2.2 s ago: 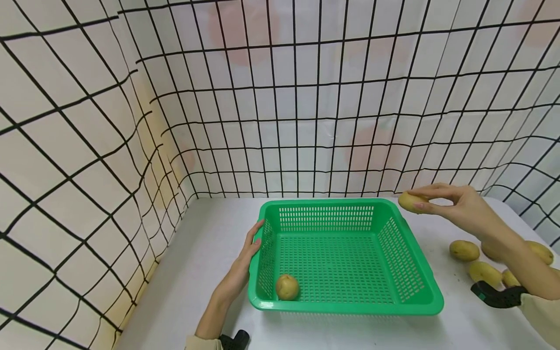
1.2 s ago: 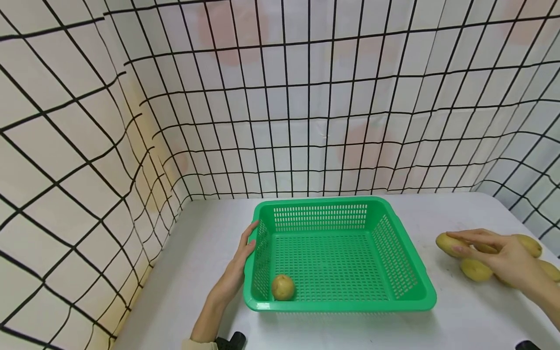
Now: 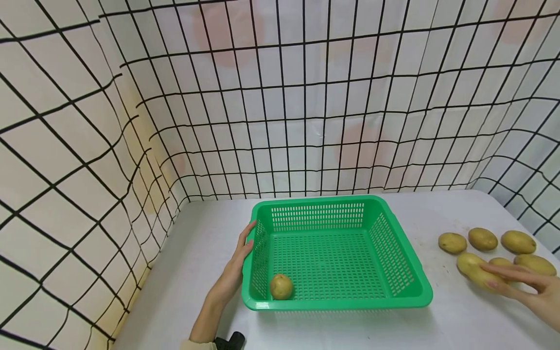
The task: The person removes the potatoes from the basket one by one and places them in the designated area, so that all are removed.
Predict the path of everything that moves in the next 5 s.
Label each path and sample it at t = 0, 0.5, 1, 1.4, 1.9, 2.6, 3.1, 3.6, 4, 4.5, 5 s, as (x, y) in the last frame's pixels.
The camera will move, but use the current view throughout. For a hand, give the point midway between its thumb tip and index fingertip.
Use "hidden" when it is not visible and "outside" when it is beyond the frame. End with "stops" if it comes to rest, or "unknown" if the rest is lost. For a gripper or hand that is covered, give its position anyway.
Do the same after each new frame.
oblong yellow potato: (484, 277) (488, 289) (487, 291) (488, 292) (481, 289) stops
right hand: (487, 268) (487, 280) (487, 282) (491, 279) (469, 240) (411, 203) (368, 196) (323, 207) (303, 222) (292, 241) (286, 263)

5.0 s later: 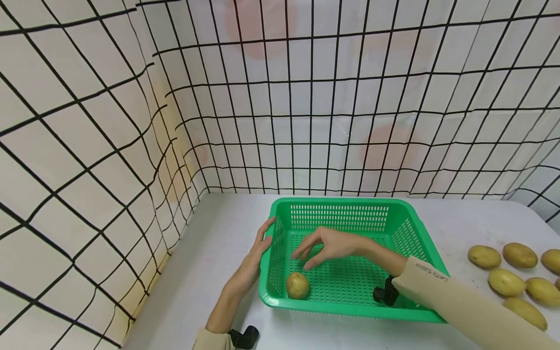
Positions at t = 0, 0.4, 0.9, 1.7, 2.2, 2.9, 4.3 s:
round yellow potato: (297, 286) (297, 286) (297, 286) (297, 285) (296, 286) (297, 275) (339, 204)
right hand: (303, 262) (301, 269) (300, 274) (300, 276) (299, 278) (300, 268) (348, 201)

